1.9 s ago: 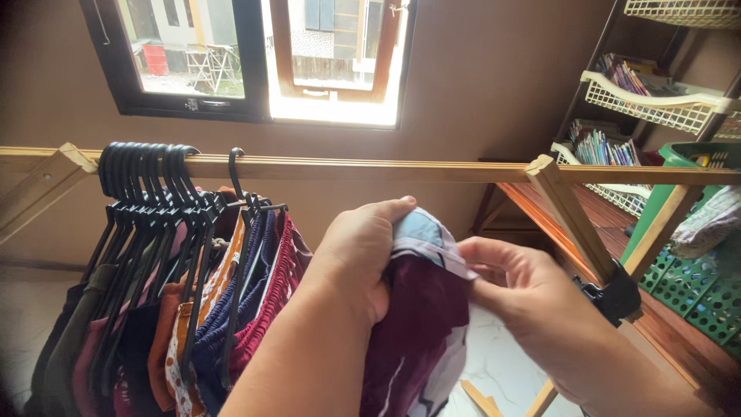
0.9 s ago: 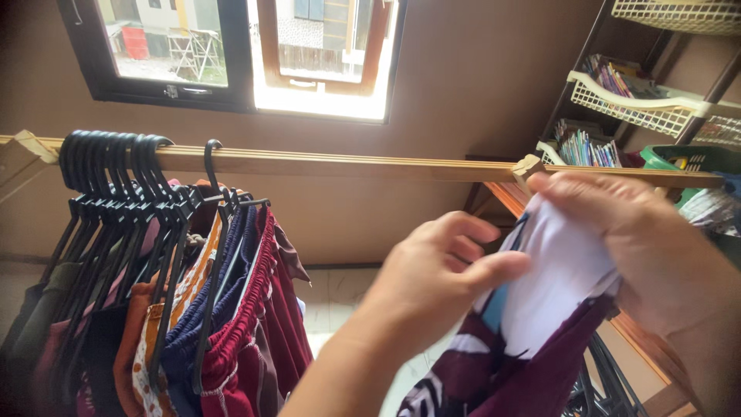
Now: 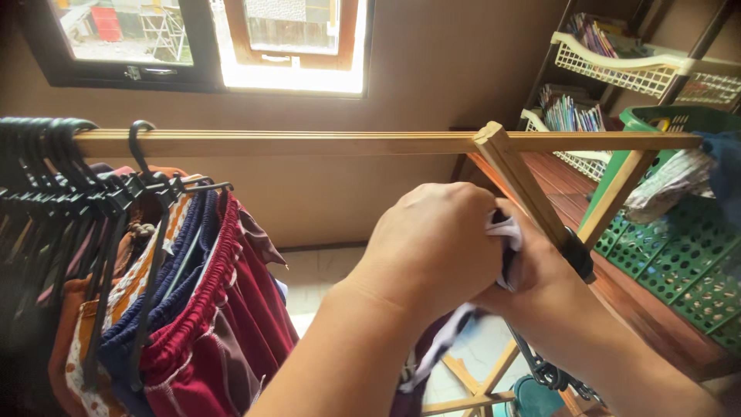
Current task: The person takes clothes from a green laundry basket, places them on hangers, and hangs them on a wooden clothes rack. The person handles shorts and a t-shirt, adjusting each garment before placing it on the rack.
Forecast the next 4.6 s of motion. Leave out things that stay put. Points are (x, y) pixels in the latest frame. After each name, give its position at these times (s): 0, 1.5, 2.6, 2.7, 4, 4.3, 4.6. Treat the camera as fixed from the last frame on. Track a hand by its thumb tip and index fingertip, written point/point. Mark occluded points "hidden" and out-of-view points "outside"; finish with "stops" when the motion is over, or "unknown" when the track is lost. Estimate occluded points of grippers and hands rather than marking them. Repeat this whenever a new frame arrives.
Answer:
maroon printed t-shirt: (446, 330) (645, 359) (494, 290) (500, 289) (474, 299) (508, 309) (483, 328)
black plastic hanger: hidden (518, 250) (453, 324) (452, 325) hidden hidden hidden
left hand: (470, 243)/(475, 228) (505, 284)/(489, 290) (376, 362)/(390, 342) (377, 355)/(381, 333) (419, 290)/(430, 267) (465, 311)/(470, 266) (442, 338)/(423, 291)
right hand: (457, 287)/(460, 216) (647, 271)/(616, 290) (537, 164)/(509, 183) (538, 159)/(509, 181) (484, 332)/(461, 353) (522, 238)/(508, 220) (480, 312)/(478, 303)

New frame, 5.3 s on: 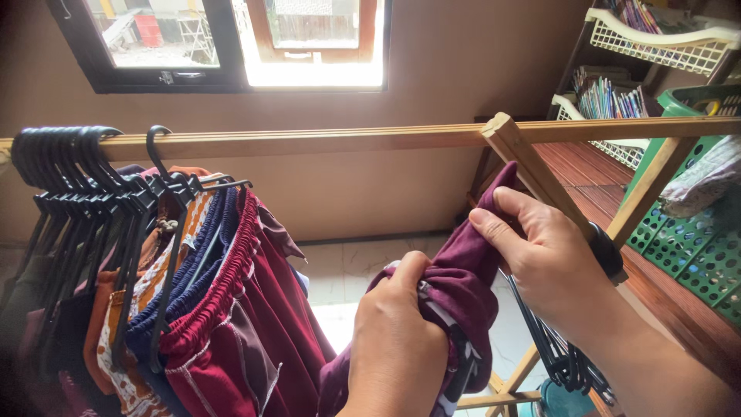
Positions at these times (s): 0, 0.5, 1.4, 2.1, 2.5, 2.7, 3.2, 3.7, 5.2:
maroon printed t-shirt: (452, 307) (440, 284) (468, 296) (530, 298) (443, 289) (453, 299) (491, 279) (506, 297) (449, 302)
left hand: (413, 317)/(427, 268) (390, 283)/(400, 249) (397, 298)/(418, 249) (374, 313)/(399, 278) (379, 288)/(395, 232) (381, 274)/(390, 231) (379, 288)/(406, 227) (403, 298)/(422, 255) (396, 230)/(388, 227)
right hand: (471, 215)/(460, 223) (480, 213)/(470, 225) (527, 216)/(520, 229) (730, 149)/(689, 151) (498, 362)/(514, 376) (510, 295)/(502, 284) (582, 266)/(545, 274) (566, 221)/(547, 233) (543, 278)/(536, 286)

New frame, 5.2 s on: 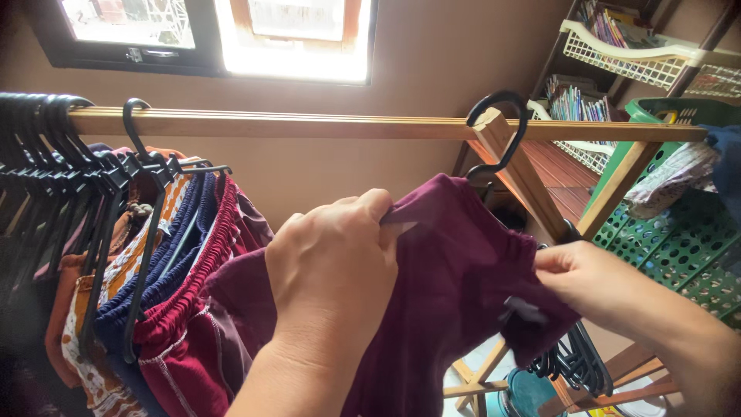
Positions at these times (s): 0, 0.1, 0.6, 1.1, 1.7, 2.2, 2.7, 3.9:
maroon printed t-shirt: (434, 295) (444, 300) (421, 261) (461, 279) (531, 324) (520, 312) (526, 292) (395, 301)
black plastic hanger: (486, 185) (490, 190) (519, 138) (566, 120) (559, 229) (605, 171) (572, 165) (467, 152)
left hand: (388, 223)/(380, 220) (390, 220)/(379, 218) (419, 170)/(400, 172) (466, 158)/(438, 142) (510, 245)/(487, 231) (355, 201)/(348, 193) (375, 201)/(334, 177) (341, 147)/(324, 159)
right hand: (522, 274)/(514, 281) (538, 299)/(536, 298) (477, 257)/(449, 265) (502, 324)/(485, 315) (556, 285)/(531, 271) (639, 213)/(609, 213) (609, 194)/(583, 184) (547, 133)/(509, 137)

